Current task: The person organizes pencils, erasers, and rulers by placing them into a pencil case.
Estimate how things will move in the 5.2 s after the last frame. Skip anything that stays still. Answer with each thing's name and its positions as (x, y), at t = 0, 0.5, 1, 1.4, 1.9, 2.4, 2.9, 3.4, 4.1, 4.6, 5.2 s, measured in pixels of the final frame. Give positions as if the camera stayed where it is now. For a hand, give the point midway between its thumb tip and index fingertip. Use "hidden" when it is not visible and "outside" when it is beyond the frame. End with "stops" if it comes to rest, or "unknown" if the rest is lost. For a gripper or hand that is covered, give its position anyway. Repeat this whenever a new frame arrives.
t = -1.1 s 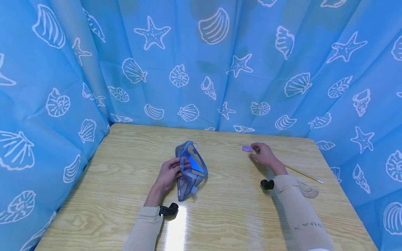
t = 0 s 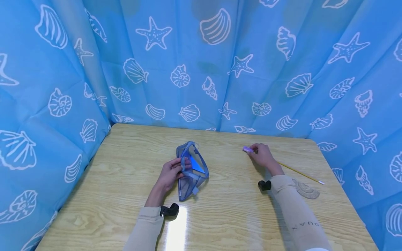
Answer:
purple eraser: (248, 150) (247, 148) (237, 149) (225, 152) (212, 159) (201, 164) (196, 168) (193, 171) hidden hidden hidden
right hand: (250, 150) (250, 148) (240, 149) (228, 152) (216, 158) (205, 162) (201, 166) (196, 169) (208, 164) (239, 166) (273, 173)

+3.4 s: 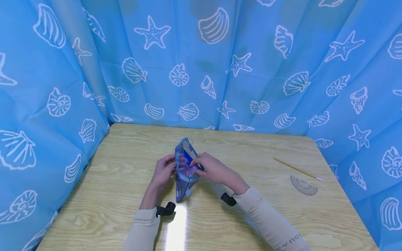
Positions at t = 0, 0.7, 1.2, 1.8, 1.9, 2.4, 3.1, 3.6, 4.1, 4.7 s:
right hand: (196, 168) (208, 163) (239, 164) (272, 170) (278, 172) (296, 179) (301, 181) stops

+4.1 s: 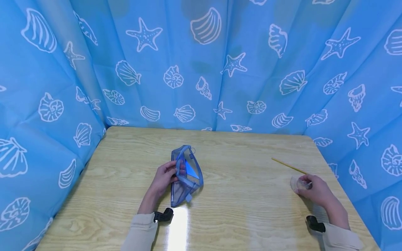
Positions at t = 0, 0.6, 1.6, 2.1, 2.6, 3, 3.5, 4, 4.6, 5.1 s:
clear plastic protractor: (300, 185) (298, 187) (282, 185) (261, 182) (237, 177) (219, 173) (207, 171) (200, 171) (190, 172) (188, 173)
right hand: (297, 182) (299, 182) (282, 176) (261, 171) (236, 166) (217, 163) (206, 163) (200, 163) (192, 164) (191, 167)

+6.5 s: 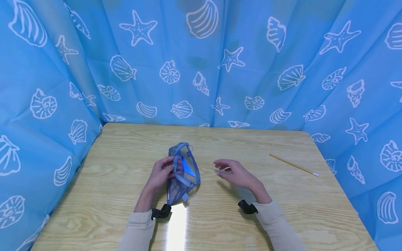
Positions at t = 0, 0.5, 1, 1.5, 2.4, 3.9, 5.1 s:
yellow pencil: (294, 165) (294, 165) (294, 165) (293, 165) (289, 168) (273, 163) (226, 165)
left hand: (180, 160) (181, 161) (181, 163) (181, 163) (187, 160) stops
right hand: (218, 166) (256, 162) (288, 158) (291, 163) (288, 166) (274, 154) (230, 153)

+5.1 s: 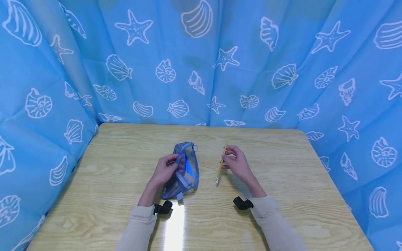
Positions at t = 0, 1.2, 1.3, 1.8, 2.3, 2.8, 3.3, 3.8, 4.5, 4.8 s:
yellow pencil: (222, 162) (193, 163) (192, 163) (190, 163) (188, 162) (189, 164) (190, 165) (188, 163) stops
right hand: (226, 151) (198, 154) (196, 155) (193, 158) (190, 161) (192, 160) (193, 161) (191, 161) (195, 156) (195, 156)

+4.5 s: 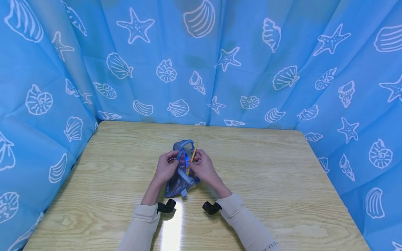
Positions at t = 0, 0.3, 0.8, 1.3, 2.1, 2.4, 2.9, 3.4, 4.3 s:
right hand: (194, 156) (195, 155) (194, 156) (191, 158) (189, 158) (189, 159) (190, 159) (192, 156) (220, 153)

